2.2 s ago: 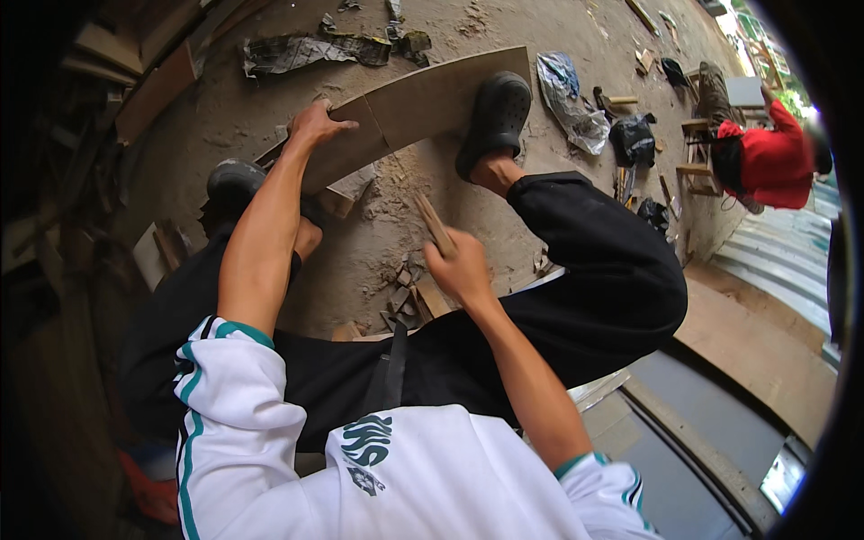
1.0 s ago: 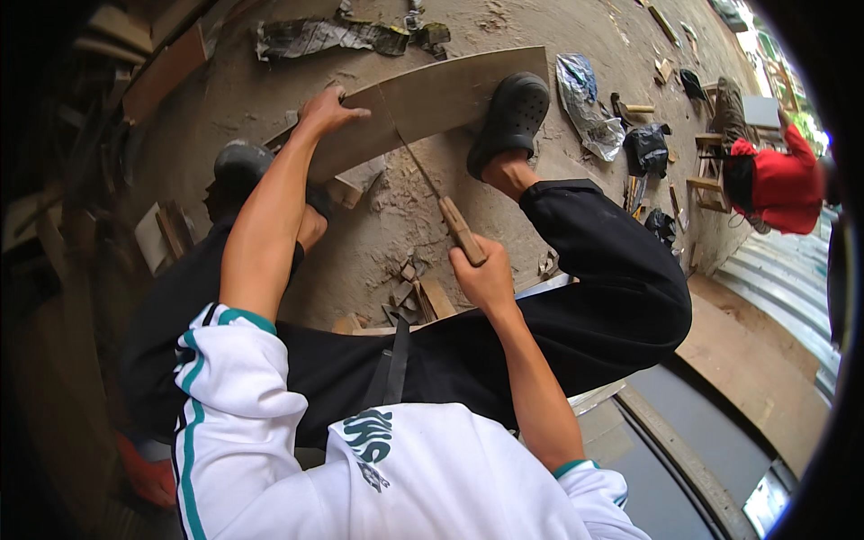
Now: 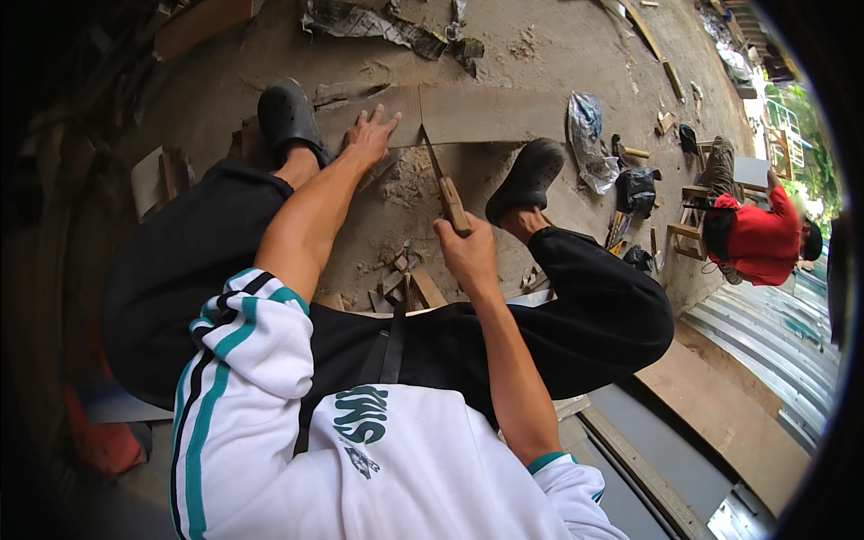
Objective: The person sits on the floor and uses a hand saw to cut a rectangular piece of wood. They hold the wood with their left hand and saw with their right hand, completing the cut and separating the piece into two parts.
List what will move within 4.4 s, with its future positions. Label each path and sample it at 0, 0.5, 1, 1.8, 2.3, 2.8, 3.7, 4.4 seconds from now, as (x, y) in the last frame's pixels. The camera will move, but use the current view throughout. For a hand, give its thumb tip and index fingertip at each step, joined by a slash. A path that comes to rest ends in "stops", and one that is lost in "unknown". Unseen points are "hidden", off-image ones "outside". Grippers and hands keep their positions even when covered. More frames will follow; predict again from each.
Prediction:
hand saw with wooden handle: (444, 180) (445, 169) (443, 174) (450, 203) (449, 178) (433, 146) (436, 157) (434, 156)
right hand: (441, 221)/(447, 235) (440, 215)/(447, 229) (442, 218)/(447, 231) (448, 243)/(451, 249) (447, 223)/(450, 234) (432, 191)/(437, 200) (434, 201)/(438, 207) (427, 194)/(432, 201)

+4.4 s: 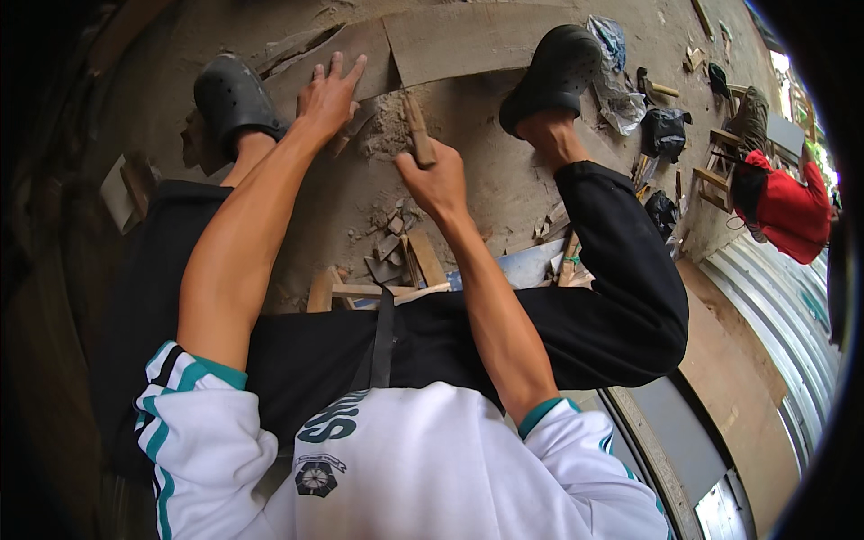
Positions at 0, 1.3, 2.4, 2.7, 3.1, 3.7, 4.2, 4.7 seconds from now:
hand saw with wooden handle: (413, 115) (435, 170) (421, 112) (418, 117) (416, 97) (445, 190) (422, 122) (414, 111)
right hand: (409, 166)/(417, 171) (433, 222)/(447, 231) (424, 178)/(435, 185) (417, 179)/(430, 186) (419, 155)/(428, 166) (440, 239)/(447, 243) (425, 182)/(435, 189) (410, 165)/(419, 169)

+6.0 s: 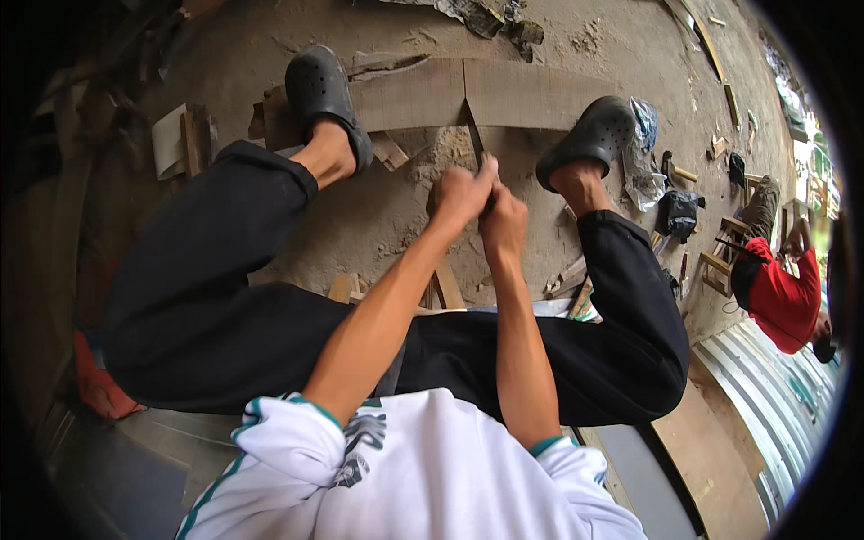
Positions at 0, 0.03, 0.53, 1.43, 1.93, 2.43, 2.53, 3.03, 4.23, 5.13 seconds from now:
hand saw with wooden handle: (479, 151) (480, 151) (499, 198) (490, 176) (497, 186) (496, 204) (479, 162) (484, 149) (606, 156) (593, 123)
left hand: (497, 169)/(474, 205) (495, 165)/(473, 202) (519, 206)/(492, 247) (442, 83)/(408, 49) (441, 80)/(407, 47) (437, 78)/(405, 45) (441, 79)/(409, 45) (441, 79)/(410, 47) (467, 118)/(454, 77) (484, 154)/(483, 119)
right hand: (500, 191)/(482, 214) (497, 189)/(480, 212) (513, 240)/(497, 264) (482, 225)/(485, 240) (493, 233)/(493, 246) (488, 247)/(489, 258) (475, 204)/(476, 213) (473, 187)/(475, 199) (596, 217)/(603, 213) (596, 165)/(600, 170)

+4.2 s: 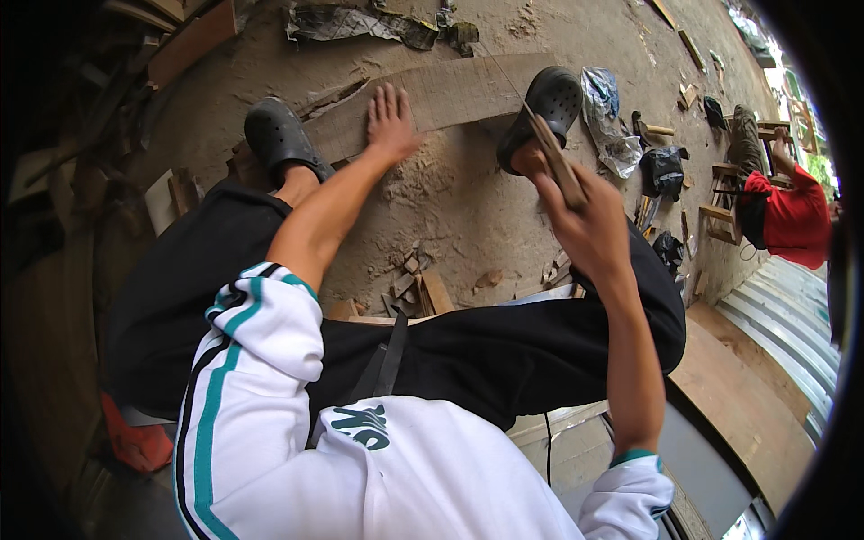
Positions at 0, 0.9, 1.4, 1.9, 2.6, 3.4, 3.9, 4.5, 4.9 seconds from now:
hand saw with wooden handle: (537, 124) (528, 99) (525, 99) (525, 102) (464, 190) (469, 205) (457, 206) (445, 158) (449, 178)
left hand: (424, 130)/(402, 94) (447, 160)/(439, 127) (444, 154)/(453, 118) (384, 101)/(363, 75) (383, 111)/(360, 77) stops
right hand: (543, 187)/(552, 183) (540, 138)/(549, 144) (539, 144)/(547, 152) (529, 137)/(541, 148) (469, 245)/(480, 257) (475, 261)/(486, 274) (461, 261)/(474, 273) (452, 196)/(461, 209) (454, 225)/(460, 236)

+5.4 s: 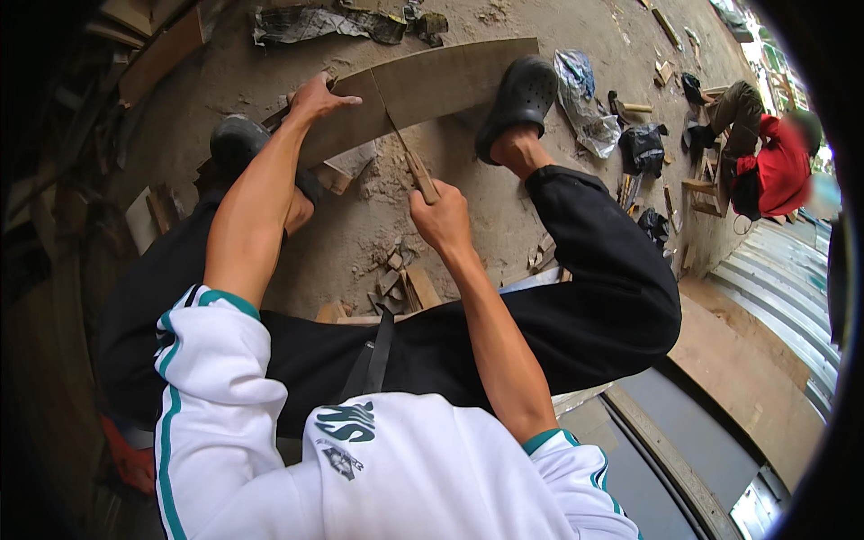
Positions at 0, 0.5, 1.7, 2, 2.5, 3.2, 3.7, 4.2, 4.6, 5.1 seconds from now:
hand saw with wooden handle: (410, 157) (414, 170) (403, 158) (407, 157) (401, 160) (411, 164) (403, 158) (420, 203) (427, 202) (427, 198)
right hand: (419, 200)/(425, 208) (429, 221)/(432, 226) (418, 209)/(423, 214) (421, 208)/(425, 214) (414, 214)/(420, 217) (416, 219)/(421, 221) (409, 207)/(417, 210) (424, 239)/(428, 243) (432, 242)/(435, 245) (428, 235)/(431, 238)

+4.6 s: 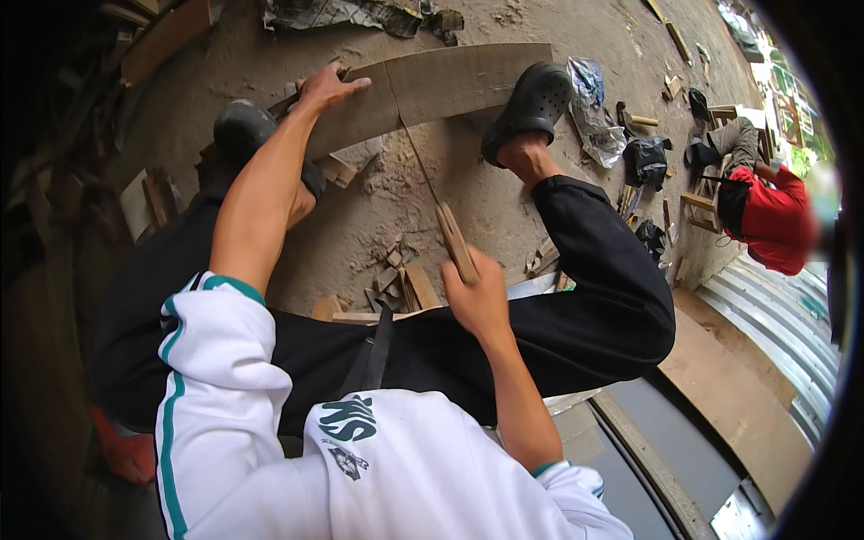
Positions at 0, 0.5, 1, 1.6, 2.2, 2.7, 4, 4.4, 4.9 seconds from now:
hand saw with wooden handle: (440, 204) (440, 199) (429, 162) (436, 198) (424, 165) (425, 168) (442, 211) (435, 203) (432, 185)
right hand: (442, 245)/(445, 249) (438, 237)/(441, 240) (440, 218)/(444, 225) (442, 247)/(447, 253) (434, 223)/(438, 228) (432, 224)/(435, 229) (445, 247)/(450, 253) (439, 248)/(442, 250) (435, 229)/(441, 232)

